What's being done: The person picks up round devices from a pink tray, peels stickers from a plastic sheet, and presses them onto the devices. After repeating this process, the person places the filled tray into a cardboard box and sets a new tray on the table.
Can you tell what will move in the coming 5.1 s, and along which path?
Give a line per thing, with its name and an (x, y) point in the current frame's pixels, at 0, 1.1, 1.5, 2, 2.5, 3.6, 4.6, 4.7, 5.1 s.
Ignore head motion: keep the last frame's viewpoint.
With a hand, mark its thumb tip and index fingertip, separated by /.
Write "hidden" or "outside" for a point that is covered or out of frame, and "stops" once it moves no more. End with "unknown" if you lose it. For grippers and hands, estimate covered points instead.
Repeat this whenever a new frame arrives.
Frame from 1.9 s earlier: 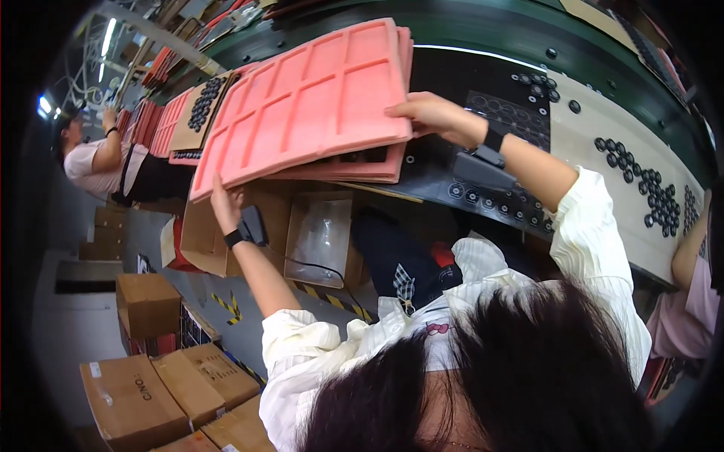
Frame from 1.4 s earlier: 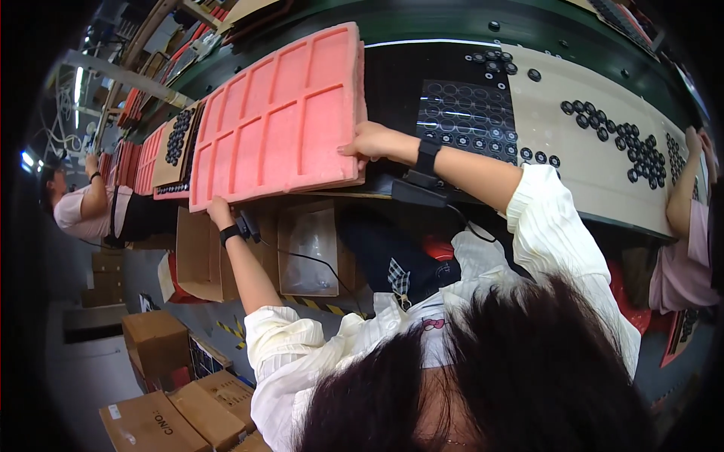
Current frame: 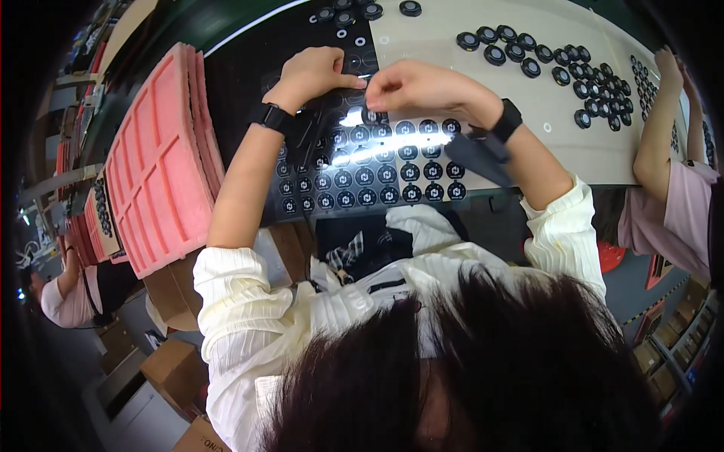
round black device: (326, 15) (326, 15) (323, 16) (316, 19) (323, 46) (296, 96) (171, 128) (172, 123) (172, 122)
round black logo sticker: hidden (359, 118) (404, 26) (366, 18) (331, 50) (305, 101) hidden hidden hidden
round black logo sticker: (374, 114) (329, 53) hidden hidden hidden hidden (392, 63) (395, 60) (399, 56)
left hand: (356, 84)/(330, 76) (349, 91)/(330, 83) (328, 29)/(326, 8) (322, 43)/(324, 8) (329, 73)/(321, 18) (289, 110)/(299, 70) (165, 132)/(168, 119) (169, 131)/(172, 115) (338, 31)/(330, 11)
right hand: (375, 104)/(365, 95) (372, 110)/(336, 60) (405, 39)/outside (412, 36)/outside (352, 22)/outside (318, 44)/outside (407, 62)/(413, 59) (409, 60)/(416, 58) (409, 57)/(418, 57)

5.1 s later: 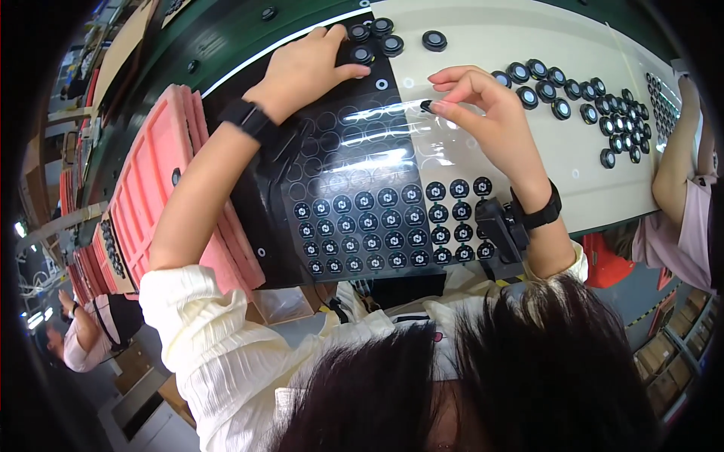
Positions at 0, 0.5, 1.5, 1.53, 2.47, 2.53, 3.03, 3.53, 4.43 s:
clear plastic sticker sheet: (387, 183) (387, 183) (387, 183) (387, 183) (387, 183) (387, 183) (387, 190) (365, 163) (396, 197)
round black device: (339, 47) (366, 92) (366, 129) (365, 128) (171, 159) stops
round black logo sticker: (428, 106) (458, 112) (375, 136) (374, 134) hidden hidden hidden hidden hidden
left hand: (352, 67)/(339, 42) (373, 118)/(369, 71) (369, 158)/(338, 98) (366, 157)/(336, 98) (175, 163)/(167, 139) (171, 181)/(150, 153) (350, 269)/(336, 225) (272, 167)/(236, 151) (337, 243)/(337, 240)
right hand: (440, 108)/(449, 108) (470, 139)/(471, 109) (384, 118)/(387, 126) (381, 117)/(383, 126) (543, 158)/(545, 112) (545, 155)/(541, 112) (481, 143)/(460, 134) (456, 150)/(438, 142) (490, 188)/(480, 184)

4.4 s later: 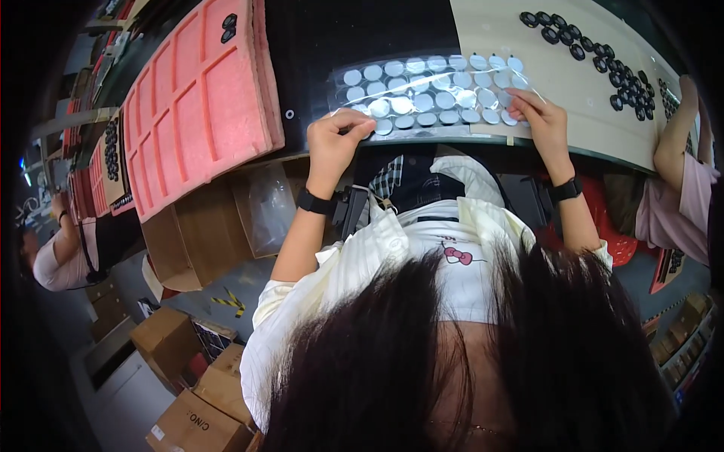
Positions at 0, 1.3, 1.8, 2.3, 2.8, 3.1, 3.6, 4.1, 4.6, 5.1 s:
clear plastic sticker sheet: (432, 96) (432, 90) (436, 87) (433, 98) (466, 46) (484, 64) stops
bunch of round black devices: (600, 56) (600, 56) (600, 56) (600, 56) (600, 56) (600, 56) (593, 62) (523, 9) (515, 12) (515, 12)
round black logo sticker: hidden hidden hidden hidden hidden hidden hidden hidden (516, 114) (508, 96)
left hand: (368, 125)/(369, 124) (447, 155)/(446, 107) (423, 162)/(422, 114) (369, 170)/(353, 126) (298, 85)/(265, 52) (332, 58)/(312, 27) (424, 86)/(428, 37) (443, 114)/(444, 57) (467, 77)/(452, 43) (468, 63)/(444, 37)
right hand: (518, 101)/(509, 98) (495, 91)/(529, 72) (455, 157)/(449, 111) (525, 154)/(532, 109) (581, 85)/(602, 39) (543, 65)/(570, 29) (586, 90)/(613, 59) (518, 44)/(528, 8) (502, 105)/(503, 97) (506, 100)/(502, 87)

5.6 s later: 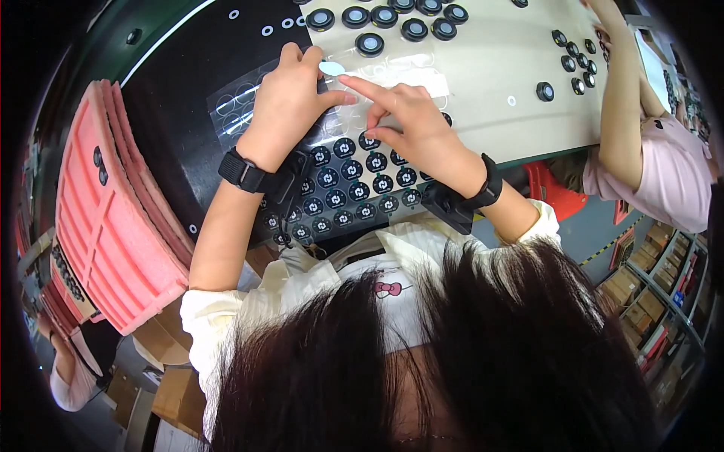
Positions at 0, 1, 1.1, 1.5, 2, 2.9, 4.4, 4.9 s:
round black device: hidden (340, 52) (340, 58) (341, 58) (338, 73) (286, 41) (246, 159) (125, 159)
round black device: hidden hidden hidden hidden hidden (323, 10) (276, 108) (131, 123)
round black logo sticker: (331, 68) hidden hidden hidden hidden (415, 15) (279, 107) hidden
round black logo sticker: (370, 139) (386, 45) (357, 58) (342, 61) (336, 79) hidden hidden hidden
left hand: (350, 96)/(318, 67) (349, 85)/(326, 27) (351, 89)/(325, 31) (349, 86)/(319, 34) (344, 100)/(312, 46) (336, 28)/outside (274, 112)/(241, 55) (90, 148)/(92, 127)
right hand: (375, 133)/(344, 84) (407, 55)/outside (392, 44)/outside (363, 30)/outside (346, 67)/outside (445, 45)/(453, 41) (265, 95)/outside (327, 118)/(314, 29)

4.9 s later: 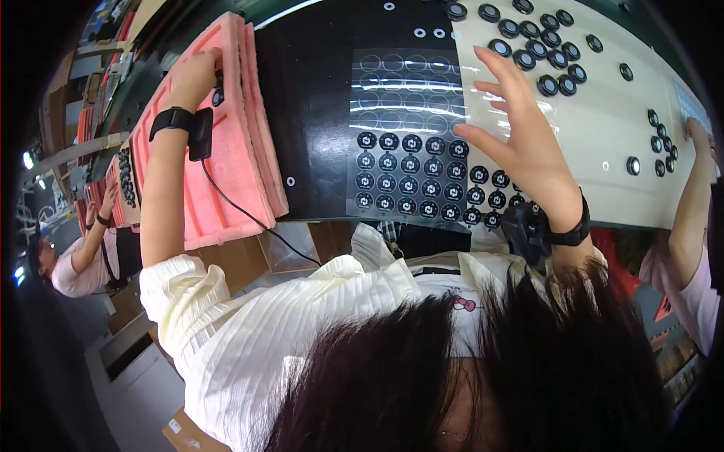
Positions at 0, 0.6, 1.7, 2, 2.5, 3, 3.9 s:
round black device: (270, 80) (210, 78) (215, 82) stops
round black device: (298, 50) (224, 52) stops
round black device: hidden hidden (467, 11) (467, 11) (484, 16) (540, 61) (538, 80)
round black logo sticker: (436, 146) (436, 146) (460, 70) hidden hidden hidden hidden
round black logo sticker: (459, 149) (459, 149) (459, 149) (470, 161) (549, 94) (522, 66) (494, 83)
left hand: (208, 66)/(217, 49) (197, 71)/(198, 59) (424, 99)/(408, 71) (426, 98)/(418, 70) (479, 27)/(461, 8) (502, 80)/(504, 27) (501, 96)/(508, 51)
right hand: (468, 128)/(483, 50) (450, 131)/(453, 125) (477, 143)/(461, 89) (483, 169)/(491, 73) (568, 116)/(662, 83) (560, 76)/outside (553, 68)/(623, 25)

